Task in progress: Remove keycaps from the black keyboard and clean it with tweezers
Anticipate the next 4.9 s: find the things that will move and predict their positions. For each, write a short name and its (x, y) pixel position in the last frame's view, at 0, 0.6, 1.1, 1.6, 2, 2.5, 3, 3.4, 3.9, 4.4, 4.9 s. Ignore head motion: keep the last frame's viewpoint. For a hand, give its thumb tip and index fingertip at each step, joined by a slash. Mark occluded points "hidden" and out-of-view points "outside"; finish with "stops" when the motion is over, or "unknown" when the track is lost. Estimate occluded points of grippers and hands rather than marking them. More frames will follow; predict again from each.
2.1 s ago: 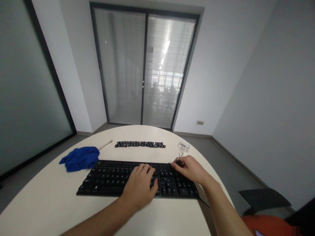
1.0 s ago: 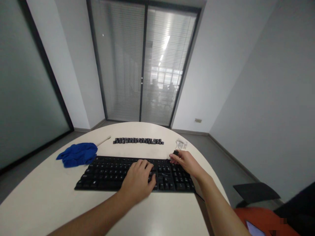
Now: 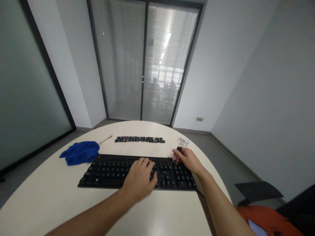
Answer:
black-handled keycap puller: (179, 150) (177, 149) (163, 156) (163, 157) (163, 156) (163, 156) (168, 156) (163, 161) (163, 161) (172, 153) (174, 144)
black keycap: hidden hidden hidden hidden hidden (153, 160) (153, 159) (152, 158) (152, 158) (163, 149) (170, 146)
left hand: (155, 172)/(156, 167) (155, 170)/(156, 166) (154, 164)/(154, 161) (153, 162)/(153, 157) (154, 161)/(151, 159) (154, 164)/(152, 161) (153, 161)/(152, 158) (152, 159)/(152, 158) (150, 160)/(153, 159) (153, 167)/(156, 163) (153, 170)/(156, 164)
right hand: (173, 150)/(175, 157) (171, 147)/(171, 154) (156, 155)/(155, 159) (156, 158)/(152, 158) (156, 157)/(153, 155) (157, 156)/(153, 155) (163, 152)/(160, 158) (155, 162)/(154, 157) (156, 161)/(154, 158) (164, 153)/(163, 149) (171, 147)/(171, 146)

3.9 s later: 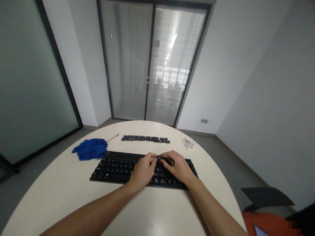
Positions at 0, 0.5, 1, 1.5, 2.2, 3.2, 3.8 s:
black-handled keycap puller: (169, 161) (178, 154) (179, 145) (176, 140) (179, 137) (188, 150) (186, 151)
black keycap: (158, 157) (169, 149) (175, 146) (173, 142) stops
left hand: (156, 159)/(158, 158) (159, 166)/(162, 162) (159, 168)/(162, 163) stops
right hand: (162, 160)/(160, 157) (170, 153)/(169, 149) (176, 148)/(176, 147) (175, 144)/(175, 142) (174, 136)/(177, 137) (186, 143)/(188, 151) (186, 144)/(185, 151)

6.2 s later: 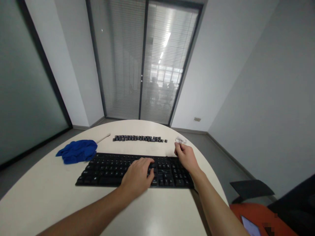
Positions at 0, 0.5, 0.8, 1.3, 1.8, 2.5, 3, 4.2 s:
black-handled keycap puller: (176, 151) (177, 151) (178, 151) (180, 152) (180, 152) (180, 151) (181, 149) (163, 156)
left hand: (151, 169)/(154, 164) (151, 169)/(154, 163) (151, 169)/(154, 163) (151, 169)/(154, 163) (151, 169)/(154, 164) (151, 169)/(154, 164) (151, 169)/(154, 164) (152, 162)/(152, 158)
right hand: (175, 144)/(176, 155) (174, 146)/(174, 156) (175, 147)/(175, 156) (175, 153)/(176, 158) (174, 154)/(176, 161) (175, 153)/(176, 160) (175, 150)/(176, 157) (156, 157)/(151, 157)

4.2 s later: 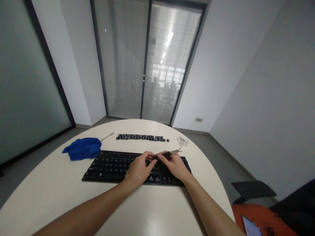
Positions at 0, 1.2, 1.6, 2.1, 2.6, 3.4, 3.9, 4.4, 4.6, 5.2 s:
black-handled keycap puller: (166, 155) (166, 153) (167, 154) (168, 155) (171, 153) (167, 160) (168, 159) (177, 150) (176, 147) (174, 139)
black keycap: hidden hidden hidden (155, 160) (155, 159) (157, 160) (158, 159) (171, 152) (173, 149) (173, 142)
right hand: (159, 155)/(154, 155) (159, 155)/(156, 154) (159, 154)/(156, 156) (160, 155)/(158, 157) (167, 148)/(163, 155) (160, 162)/(158, 159) (162, 161)/(160, 158) (174, 151)/(174, 150) (175, 149)/(175, 148) (175, 143)/(175, 141)

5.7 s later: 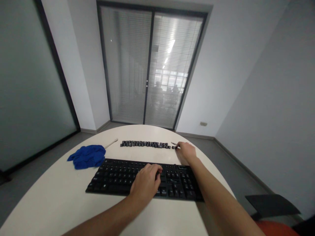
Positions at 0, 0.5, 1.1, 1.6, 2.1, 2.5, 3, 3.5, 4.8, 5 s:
black-handled keycap puller: (178, 145) (183, 144) (193, 152) (197, 152) (194, 154) (189, 159) (193, 161) (194, 159) stops
right hand: (178, 148)/(178, 147) (178, 143)/(181, 143) (191, 149)/(188, 157) (192, 148)/(193, 154) (190, 149)/(191, 157) (186, 151)/(188, 159) (189, 156)/(192, 166) (188, 154)/(190, 164) (188, 162)/(190, 168) (188, 160)/(190, 167)

